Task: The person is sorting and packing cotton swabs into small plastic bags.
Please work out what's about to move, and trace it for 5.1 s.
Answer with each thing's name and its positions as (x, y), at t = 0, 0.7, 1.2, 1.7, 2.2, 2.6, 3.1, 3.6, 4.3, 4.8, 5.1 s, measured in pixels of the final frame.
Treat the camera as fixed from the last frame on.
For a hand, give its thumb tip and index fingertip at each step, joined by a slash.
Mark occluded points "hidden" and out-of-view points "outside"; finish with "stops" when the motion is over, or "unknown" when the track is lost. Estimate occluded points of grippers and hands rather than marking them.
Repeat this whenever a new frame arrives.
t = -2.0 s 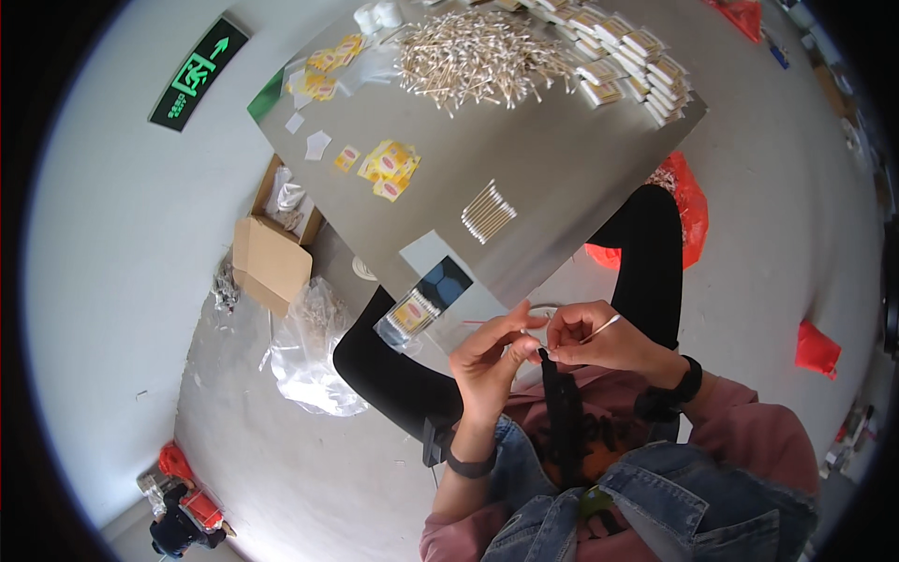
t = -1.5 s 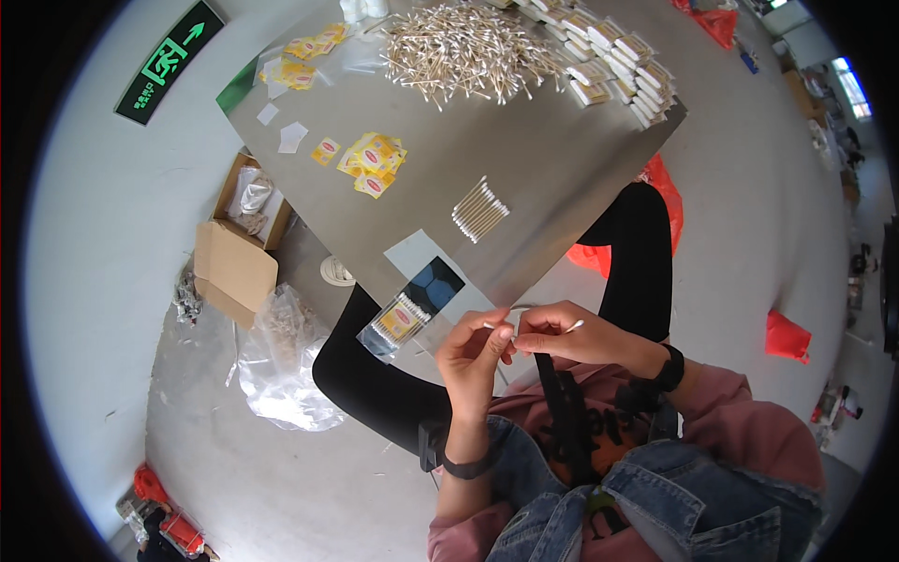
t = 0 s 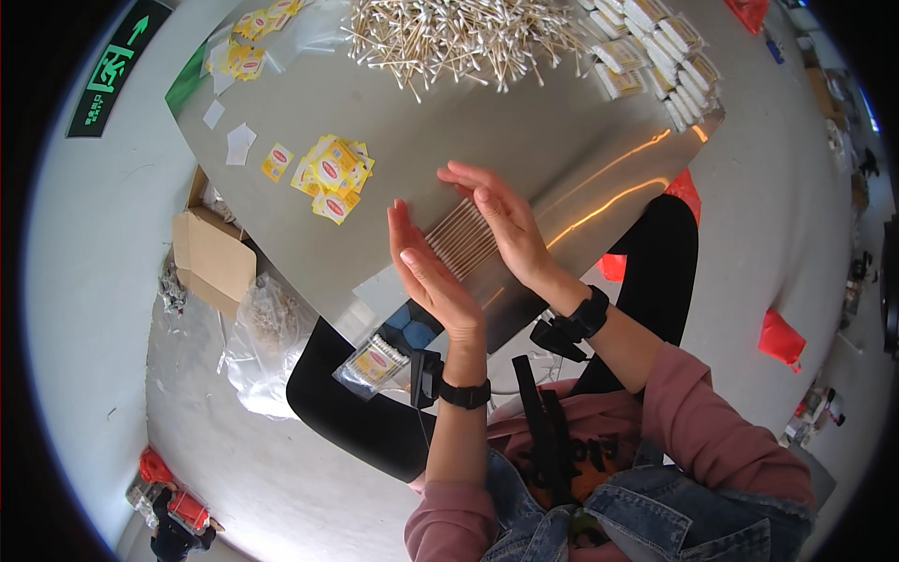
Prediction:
row of cotton swabs: (459, 237) (465, 255) (465, 255) (469, 249) (470, 248) (471, 247) (473, 246) (474, 243) (473, 245) (473, 251) hidden
single cotton swab: hidden hidden hidden hidden hidden hidden hidden (489, 257) (545, 236) hidden hidden
left hand: (396, 251)/(389, 208) (395, 286)/(388, 238) (444, 344)/(416, 326) (520, 276)/(442, 239) unknown
right hand: (479, 187)/(450, 164) (518, 201)/(482, 174) (569, 193)/(559, 178) (527, 241)/(522, 244) (520, 244)/(515, 255) (518, 246)/(514, 256) (517, 242)/(510, 249) (505, 250)/(511, 248) (581, 235)/(585, 229) (693, 205)/(691, 192) (523, 242)/(520, 245)

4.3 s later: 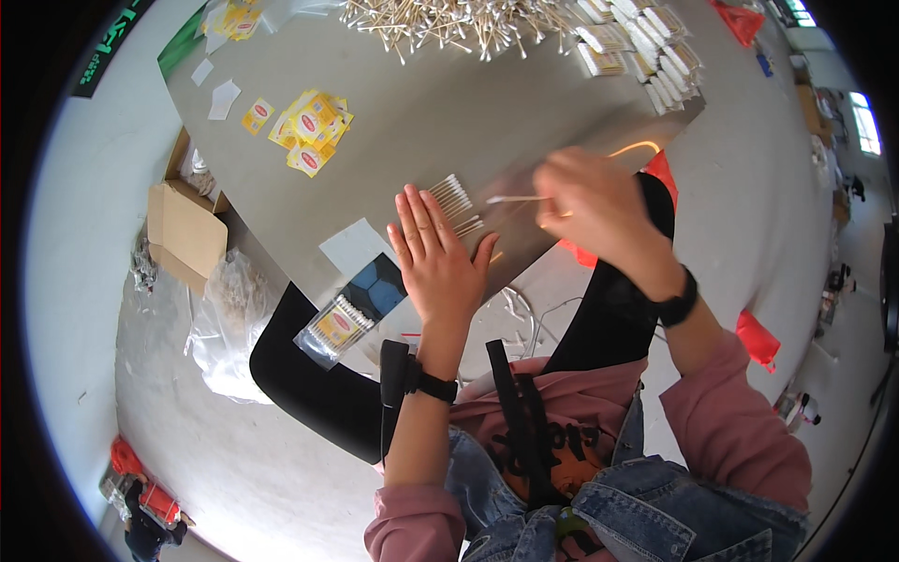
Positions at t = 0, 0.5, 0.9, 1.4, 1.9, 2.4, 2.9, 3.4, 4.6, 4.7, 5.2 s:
row of cotton swabs: (448, 208) (447, 213) hidden hidden hidden hidden hidden hidden (452, 226) (452, 227) hidden
right hand: (560, 199)/(564, 192) (674, 181)/(671, 167) (499, 206)/(496, 209) (491, 213)/(492, 217) (488, 208)/(483, 212) (485, 204)/(477, 207) (485, 201)/(474, 201) (484, 199)/(468, 196) (502, 176)/(496, 158) (497, 173)/(492, 153) (500, 232)/(501, 227)

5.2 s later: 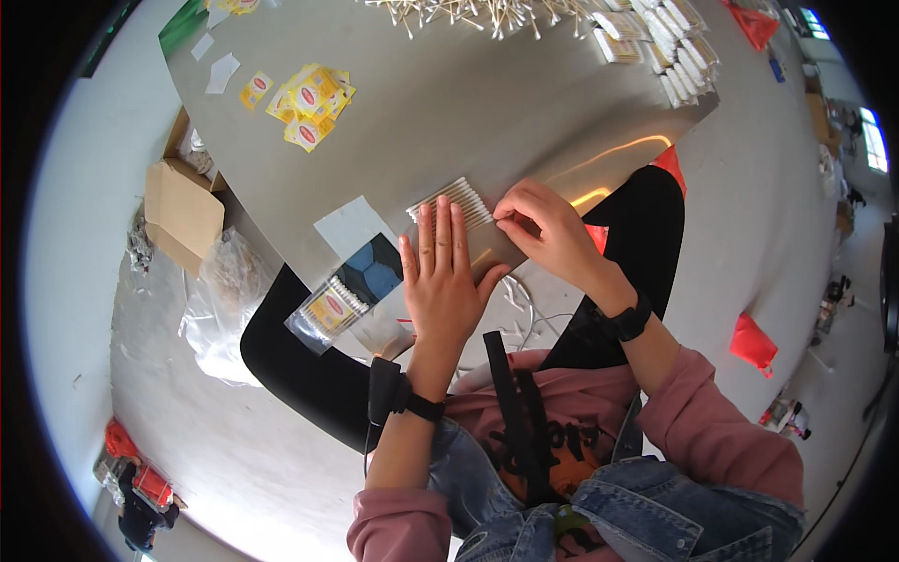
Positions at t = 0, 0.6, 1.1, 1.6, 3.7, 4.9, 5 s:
row of cotton swabs: hidden hidden hidden (455, 206) (414, 224) stops
right hand: (504, 219)/(505, 213) (507, 228)/(505, 224) (505, 224)/(504, 221) (516, 209)/(509, 196) (399, 188)/(389, 136) (403, 182)/(385, 136) (403, 181)/(384, 136)

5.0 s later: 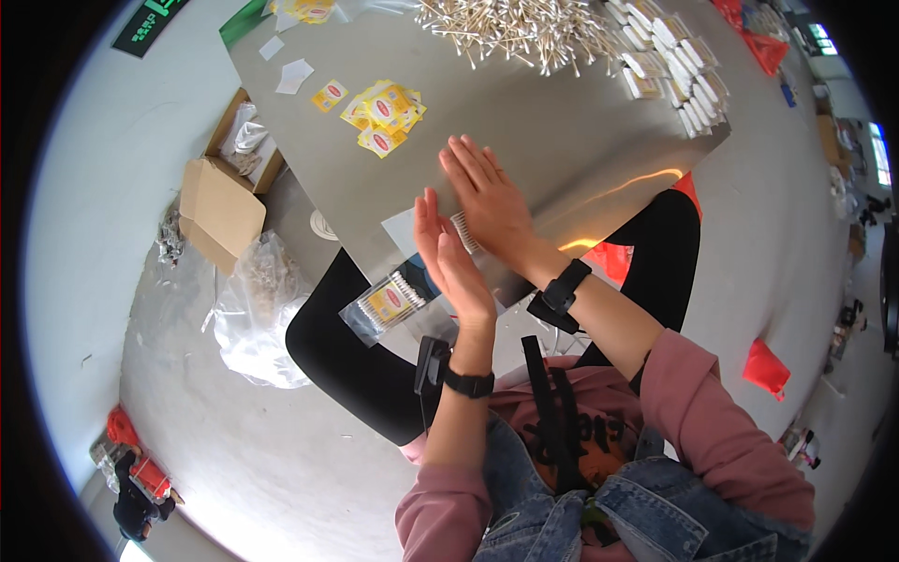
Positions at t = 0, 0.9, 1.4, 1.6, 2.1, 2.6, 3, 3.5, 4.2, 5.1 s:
row of cotton swabs: (465, 230) (425, 270) (419, 279) (418, 281) (417, 282) (415, 283) (412, 284) (405, 291) hidden hidden
small plastic bag with yellow label: (384, 305) (408, 286) (412, 287) (413, 286) (410, 290) (413, 287) (406, 289) (407, 292) (408, 289) (372, 309)
left hand: (444, 231)/(419, 195) (365, 256)/(384, 280) (366, 254)/(386, 271) (368, 254)/(388, 273) (371, 255)/(386, 279) (364, 259)/(382, 279) (351, 261)/(377, 286) (362, 261)/(380, 288) (366, 259)/(379, 281) (384, 277)/(377, 272)
right hand: (461, 192)/(448, 151) (422, 227)/(402, 192) (418, 235)/(395, 199) (415, 238)/(391, 202) (388, 252)/(374, 215) (423, 228)/(406, 195) (416, 240)/(401, 207) (404, 253)/(392, 214) (401, 255)/(384, 220) (528, 69)/(551, 49)

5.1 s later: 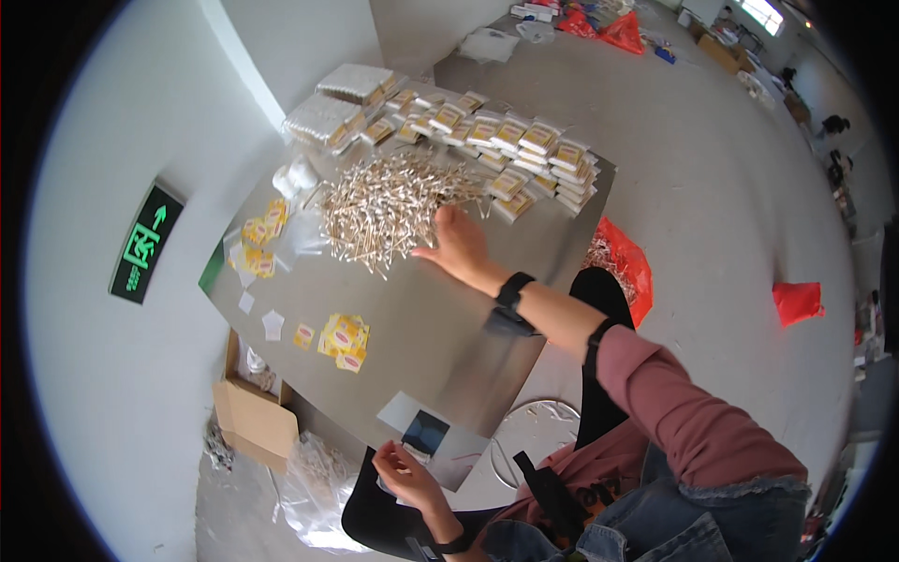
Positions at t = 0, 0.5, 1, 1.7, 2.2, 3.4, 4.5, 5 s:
small bunch of cotton swabs: hidden (459, 228) (447, 317) (444, 336) (445, 347) (438, 351) (449, 333) (441, 336)
left hand: (396, 446)/(390, 444) (419, 425)/(412, 421) (463, 372)/(425, 348) (439, 363)/(433, 358) (413, 347)/(408, 338) (412, 340)/(407, 328) (485, 335)/(430, 320) (486, 352)/(433, 339)
right hand: (430, 242)/(438, 214) (454, 233)/(461, 226) (467, 315)/(469, 312) (465, 332)/(456, 325) (464, 340)/(459, 335) (458, 345)/(453, 341) (473, 310)/(458, 299) (457, 330)/(441, 327)

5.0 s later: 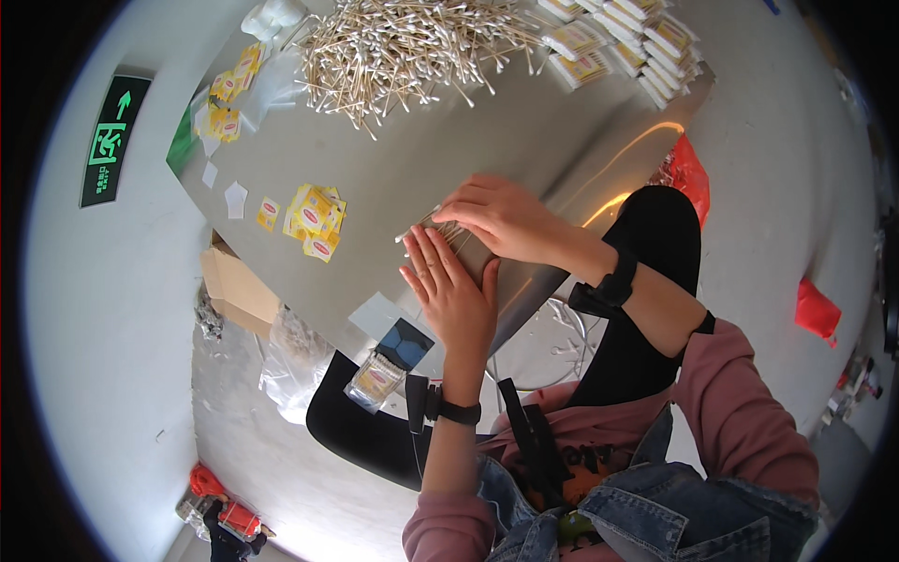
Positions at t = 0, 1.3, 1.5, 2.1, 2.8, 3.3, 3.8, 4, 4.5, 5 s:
single cotton swab: hidden hidden hidden hidden (455, 253) (450, 275) (437, 288) (445, 279) (460, 263) (463, 252)
single cotton swab: hidden hidden hidden hidden hidden (426, 271) (367, 304) (396, 299) (470, 287) hidden
left hand: (494, 256)/(427, 229) (436, 254)/(430, 249) (457, 269)/(452, 267) (437, 249)/(424, 251) (398, 257)/(401, 259) (418, 268)/(418, 272) (368, 303)/(368, 306) (458, 306)/(452, 308) (442, 288)/(439, 288) (444, 280)/(440, 276)
right hand: (461, 223)/(440, 218) (477, 222)/(474, 214) (483, 214)/(472, 204) (473, 244)/(463, 238) (486, 244)/(488, 242) (476, 258)/(464, 252) (463, 271)/(456, 264) (468, 253)/(455, 247) (491, 240)/(485, 235) (494, 291)/(488, 288)

